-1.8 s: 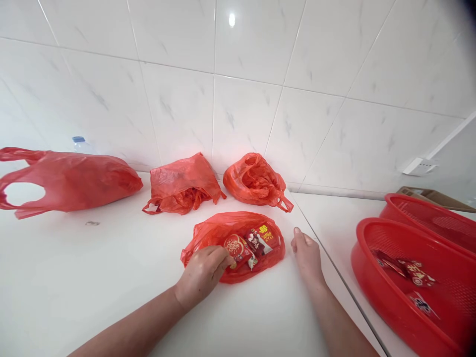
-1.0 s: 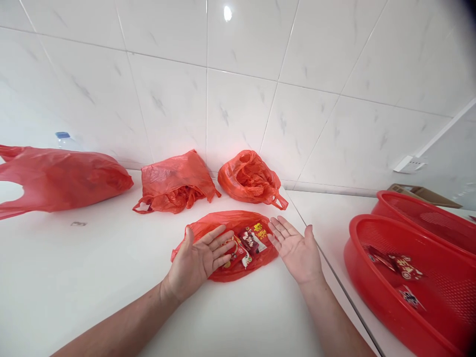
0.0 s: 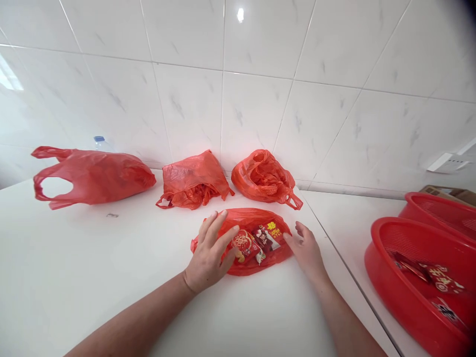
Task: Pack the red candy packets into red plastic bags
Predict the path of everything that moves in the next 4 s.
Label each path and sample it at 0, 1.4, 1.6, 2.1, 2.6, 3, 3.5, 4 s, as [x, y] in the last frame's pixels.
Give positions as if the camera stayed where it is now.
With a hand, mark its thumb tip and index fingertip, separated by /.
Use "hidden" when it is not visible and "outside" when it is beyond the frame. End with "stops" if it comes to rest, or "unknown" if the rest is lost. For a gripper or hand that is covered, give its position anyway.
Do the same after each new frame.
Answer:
red plastic bag with snack packets: [245, 241] [249, 245] [260, 229] [282, 294] [275, 309] [271, 303] [275, 304] [269, 278]
left hand: [233, 249]/[238, 230] [212, 216]/[207, 202] [220, 193]/[216, 164] [265, 178]/[262, 183] [279, 236]/[280, 227] [267, 224]/[261, 227] [267, 246]/[279, 249] [225, 310]/[231, 277]
right hand: [287, 232]/[296, 221] [303, 230]/[307, 237] [332, 192]/[330, 192] [311, 191]/[285, 185] [285, 204]/[283, 234] [295, 229]/[268, 226] [288, 233]/[277, 221] [292, 244]/[290, 234]

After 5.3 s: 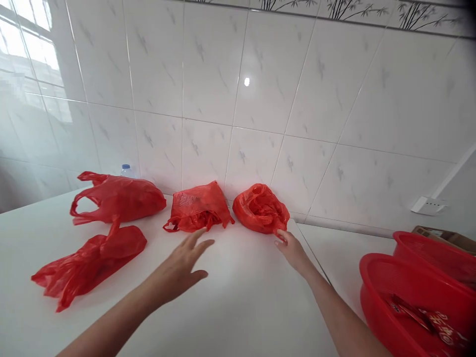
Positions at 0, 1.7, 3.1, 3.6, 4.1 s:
red plastic bag: hidden [267, 259] [284, 287] [284, 296] [285, 300]
left hand: [201, 266]/[213, 242] [252, 261]/[257, 268] [235, 285]/[247, 252] [254, 274]/[247, 279] [253, 323]/[268, 324]
right hand: [276, 241]/[275, 230] [346, 330]/[342, 310] [339, 304]/[343, 298] [287, 291]/[285, 279] [285, 316]/[280, 297]

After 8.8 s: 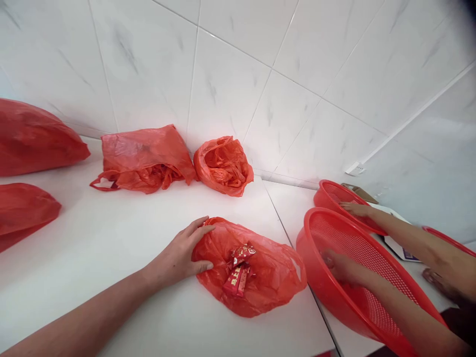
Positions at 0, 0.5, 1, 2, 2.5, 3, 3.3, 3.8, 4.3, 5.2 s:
red plastic bag: [251, 270] [250, 269] [241, 261] [242, 272] [245, 234] [243, 223] [255, 216] [238, 237] [237, 240] [222, 237]
left hand: [206, 260]/[215, 228] [206, 264]/[214, 229] [207, 266]/[216, 230] [210, 259]/[211, 223] [206, 195]/[207, 188] [201, 176]/[201, 168] [213, 123]/[208, 110] [171, 218]/[160, 156] [244, 230]/[227, 195] [213, 212]/[214, 212]

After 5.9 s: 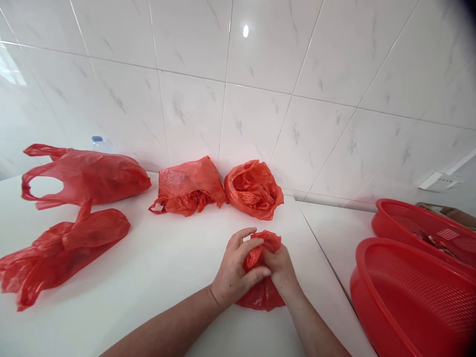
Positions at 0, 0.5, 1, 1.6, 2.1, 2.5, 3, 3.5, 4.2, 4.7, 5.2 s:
red plastic bag: [262, 278] [256, 280] [260, 279] [266, 277] [268, 276] [262, 285] [111, 262] [130, 244] stops
left hand: [264, 265]/[262, 244] [252, 245]/[254, 233] [262, 253]/[270, 247] [258, 259]/[269, 249] [254, 308]/[261, 271] [260, 302]/[260, 278] [126, 269]/[118, 237] [242, 236]/[250, 226] [271, 182]/[270, 175] [283, 180]/[278, 180] [278, 208]/[275, 207]
right hand: [257, 244]/[260, 252] [258, 253]/[254, 254] [265, 251]/[261, 243] [278, 239]/[273, 235] [285, 239]/[283, 232] [265, 245]/[261, 241] [260, 248]/[257, 248] [261, 247]/[257, 246] [259, 221]/[266, 203] [258, 219]/[260, 203] [271, 210]/[286, 199]

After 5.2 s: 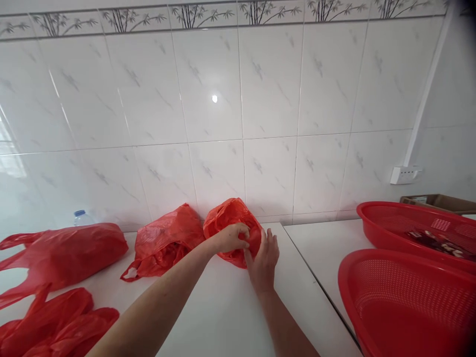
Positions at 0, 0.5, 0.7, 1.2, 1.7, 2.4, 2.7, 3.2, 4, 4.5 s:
red plastic bag: hidden [266, 242] [286, 246] [269, 262] [251, 289] [249, 285] [266, 279] [245, 318] [260, 300] [242, 299]
left hand: [249, 244]/[247, 243] [251, 252]/[251, 222] [250, 240]/[249, 229] [255, 282]/[254, 258] [215, 298]/[227, 304] [229, 325]/[236, 329] [233, 321]/[231, 326] [238, 333]/[245, 341] [224, 304]/[219, 302] [216, 331]/[218, 321]
right hand: [247, 247]/[259, 231] [275, 240]/[263, 240] [293, 242]/[280, 240] [271, 246]/[265, 248] [272, 267]/[269, 271] [251, 291]/[253, 306] [286, 273]/[286, 274] [251, 298]/[253, 310] [264, 301]/[264, 310] [259, 329]/[255, 289]

